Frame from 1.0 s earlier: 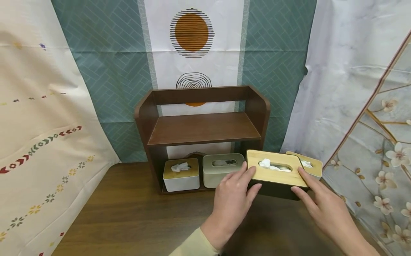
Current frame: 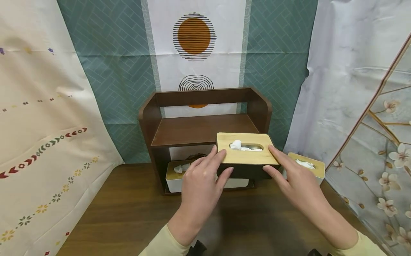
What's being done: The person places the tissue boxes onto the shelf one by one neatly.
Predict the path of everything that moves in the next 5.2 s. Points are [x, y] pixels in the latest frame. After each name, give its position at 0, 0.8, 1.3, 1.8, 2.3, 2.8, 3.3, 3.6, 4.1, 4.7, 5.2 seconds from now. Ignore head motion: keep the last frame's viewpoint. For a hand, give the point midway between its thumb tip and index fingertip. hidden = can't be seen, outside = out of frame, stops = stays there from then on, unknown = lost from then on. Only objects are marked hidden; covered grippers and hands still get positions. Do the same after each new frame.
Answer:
black tissue box with wooden lid: [246, 154] [231, 132] [227, 125] stops
left hand: [228, 160] [212, 137] [210, 128] [210, 126] [209, 125] [209, 125] [209, 125] [210, 126] [216, 132] [226, 147] [241, 164]
right hand: [266, 159] [248, 132] [243, 123] unknown

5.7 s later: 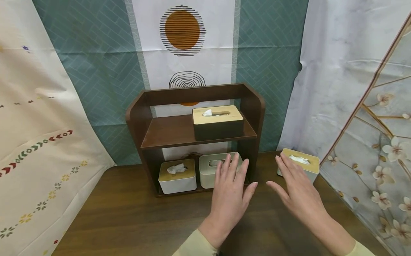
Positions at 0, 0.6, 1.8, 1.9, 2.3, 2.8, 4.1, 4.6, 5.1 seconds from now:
left hand: [250, 172] [269, 175] [289, 170] [289, 169] [288, 167] [289, 165] [290, 169] [288, 171] [287, 174]
right hand: [271, 171] [286, 175] [306, 174] [306, 174] [307, 173] [306, 174] [303, 172] [303, 173] [302, 177]

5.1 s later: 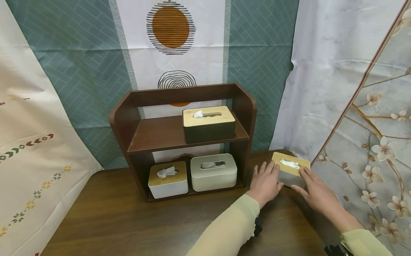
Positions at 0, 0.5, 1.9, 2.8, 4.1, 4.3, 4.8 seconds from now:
gray tissue box with wooden lid: [290, 170] [290, 174] [288, 182] [289, 183] [271, 184] [264, 184] [246, 184]
left hand: [280, 175] [279, 180] [275, 181] [275, 181] [253, 184] [246, 185] [228, 186]
right hand: [295, 177] [294, 182] [296, 185] [299, 184] [286, 186] [279, 187] [262, 185]

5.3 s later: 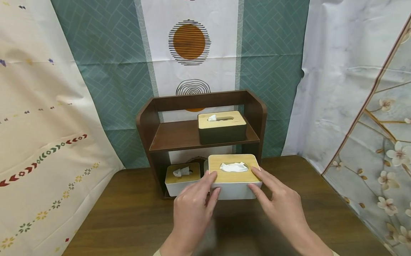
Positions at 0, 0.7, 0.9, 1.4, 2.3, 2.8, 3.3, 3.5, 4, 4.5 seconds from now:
gray tissue box with wooden lid: [234, 176] [204, 168] [198, 165] [184, 154] [172, 142] [173, 137] [174, 132] [174, 131] [174, 128] [175, 127]
left hand: [217, 182] [185, 176] [178, 172] [164, 161] [152, 143] [154, 138] [157, 132] [158, 132] stops
right hand: [249, 178] [220, 168] [214, 164] [198, 152] [184, 136] [183, 131] [183, 127] [185, 126] stops

